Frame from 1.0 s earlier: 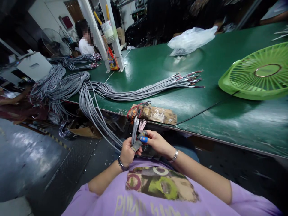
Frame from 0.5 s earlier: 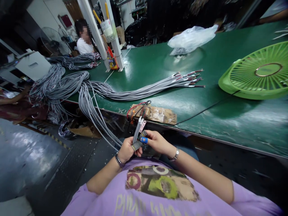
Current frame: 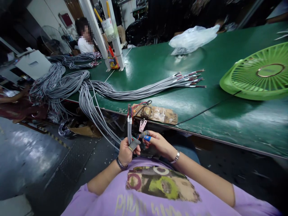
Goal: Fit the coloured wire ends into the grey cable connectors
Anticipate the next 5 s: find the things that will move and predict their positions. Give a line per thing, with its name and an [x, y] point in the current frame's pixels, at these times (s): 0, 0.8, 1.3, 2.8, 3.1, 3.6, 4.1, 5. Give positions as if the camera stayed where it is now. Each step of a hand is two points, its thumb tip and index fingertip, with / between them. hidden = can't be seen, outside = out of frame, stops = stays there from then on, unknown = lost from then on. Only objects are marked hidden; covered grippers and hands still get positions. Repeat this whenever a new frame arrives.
bunch of grey cables with coloured wire ends: [130, 137] [132, 137] [128, 134] [131, 131] [131, 131] [129, 133] [131, 131] [137, 137]
left hand: [138, 140]/[137, 143] [138, 140]/[137, 143] [136, 138]/[135, 140] [139, 134]/[140, 138] [141, 135]/[141, 139] [138, 136]/[139, 139] [139, 136]/[139, 138] [145, 142]/[144, 146]
right hand: [143, 137]/[143, 140] [138, 138]/[141, 140] [139, 139]/[142, 141] [146, 122]/[141, 126] [146, 121]/[142, 126] [146, 121]/[142, 127] [145, 120]/[141, 123] [144, 136]/[144, 140]

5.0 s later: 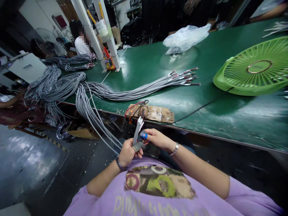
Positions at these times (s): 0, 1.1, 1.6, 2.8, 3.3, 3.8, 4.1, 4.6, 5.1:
bunch of grey cables with coloured wire ends: [135, 137] [128, 131] [130, 131] [129, 132] [129, 131] [126, 132] [128, 132] [127, 134] [130, 143]
left hand: [143, 143]/[142, 146] [136, 135]/[137, 138] [138, 135]/[138, 139] [137, 135]/[138, 139] [138, 135]/[138, 139] [136, 135]/[135, 139] [136, 134]/[136, 137] [135, 138]/[136, 141] [137, 149]/[141, 151]
right hand: [142, 136]/[142, 140] [142, 124]/[140, 129] [143, 120]/[138, 126] [143, 121]/[139, 129] [143, 119]/[138, 125] [142, 122]/[138, 126] [142, 119]/[138, 124] [147, 121]/[142, 128] [146, 143]/[143, 143]

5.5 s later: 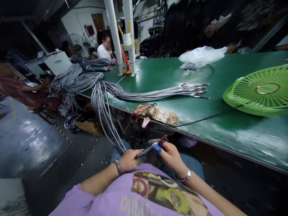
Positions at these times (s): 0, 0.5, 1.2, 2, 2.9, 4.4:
bunch of grey cables with coloured wire ends: [144, 152] [142, 145] [139, 138] [135, 133] [137, 132] [138, 131]
left hand: [148, 161]/[146, 160] [147, 145]/[146, 150] [146, 142]/[143, 145] [140, 133]/[140, 136] [143, 131]/[142, 136] [144, 130]/[143, 134]
right hand: [153, 146]/[150, 148] [146, 141]/[145, 141] [143, 135]/[145, 137] [144, 134]/[147, 138] [150, 119]/[145, 126] [149, 118]/[144, 122]

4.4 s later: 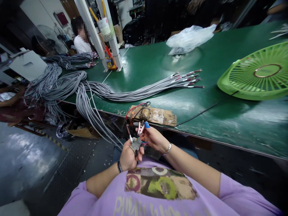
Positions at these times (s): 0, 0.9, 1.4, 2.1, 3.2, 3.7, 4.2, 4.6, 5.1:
left hand: [140, 140]/[140, 143] [138, 141]/[138, 144] [140, 139]/[140, 143] [136, 140]/[136, 143] [139, 143]/[139, 147] [143, 146]/[143, 153] [138, 140]/[139, 144] [141, 138]/[142, 143] [138, 141]/[139, 145]
right hand: [144, 123]/[139, 128] [144, 124]/[139, 127] [143, 122]/[139, 127] [145, 123]/[140, 128] [144, 135]/[142, 139] [139, 143]/[142, 144] [143, 126]/[141, 133] [144, 122]/[139, 127] [145, 122]/[141, 129]

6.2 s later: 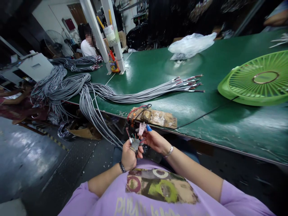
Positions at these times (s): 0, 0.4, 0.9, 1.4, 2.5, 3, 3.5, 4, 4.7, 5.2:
bunch of grey cables with coloured wire ends: [132, 142] [135, 145] [133, 144] [136, 146] [133, 145] [131, 144] [133, 145] [130, 143] [133, 140] [133, 142]
left hand: [138, 139]/[139, 143] [141, 145]/[141, 149] [140, 142]/[140, 148] [143, 147]/[145, 153] [139, 143]/[142, 150] [137, 142]/[140, 149] [139, 143]/[142, 152] [136, 141]/[138, 147] [140, 139]/[141, 145] [141, 141]/[141, 146]
right hand: [145, 126]/[140, 132] [142, 140]/[143, 142] [146, 136]/[143, 140] [139, 143]/[142, 144] [136, 140]/[138, 142] [136, 139]/[139, 142] [137, 141]/[139, 143] [141, 137]/[142, 142] [145, 125]/[140, 130] [147, 123]/[140, 130]

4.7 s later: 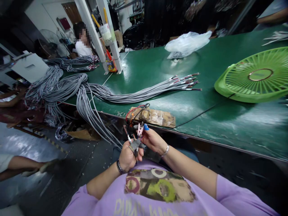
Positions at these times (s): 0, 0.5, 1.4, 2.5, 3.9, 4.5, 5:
right hand: [143, 125]/[139, 130] [145, 123]/[139, 130] [144, 123]/[139, 128] [143, 124]/[139, 128] [144, 123]/[138, 131] [146, 134]/[141, 136] [139, 143]/[141, 144]

